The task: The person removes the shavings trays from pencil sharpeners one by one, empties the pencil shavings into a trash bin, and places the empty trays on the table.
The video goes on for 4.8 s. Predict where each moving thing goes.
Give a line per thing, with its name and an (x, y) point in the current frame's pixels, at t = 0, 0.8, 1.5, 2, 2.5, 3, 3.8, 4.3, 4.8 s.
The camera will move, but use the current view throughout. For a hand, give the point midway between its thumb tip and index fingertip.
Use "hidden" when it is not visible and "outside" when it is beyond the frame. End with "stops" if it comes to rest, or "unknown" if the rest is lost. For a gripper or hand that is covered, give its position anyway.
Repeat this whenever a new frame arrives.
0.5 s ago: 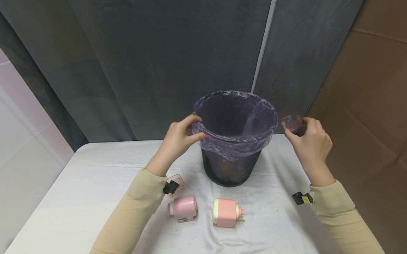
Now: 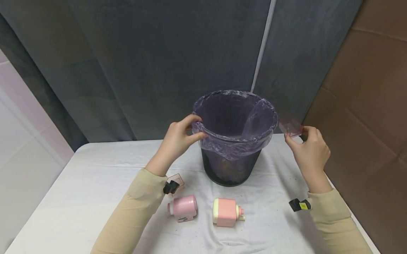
clear pink plastic shavings tray: (291, 128) (285, 142) (281, 152) (280, 156) (280, 161) (280, 164) stops
right hand: (284, 132) (280, 146) (276, 156) (274, 160) (274, 164) (274, 166) (274, 169) stops

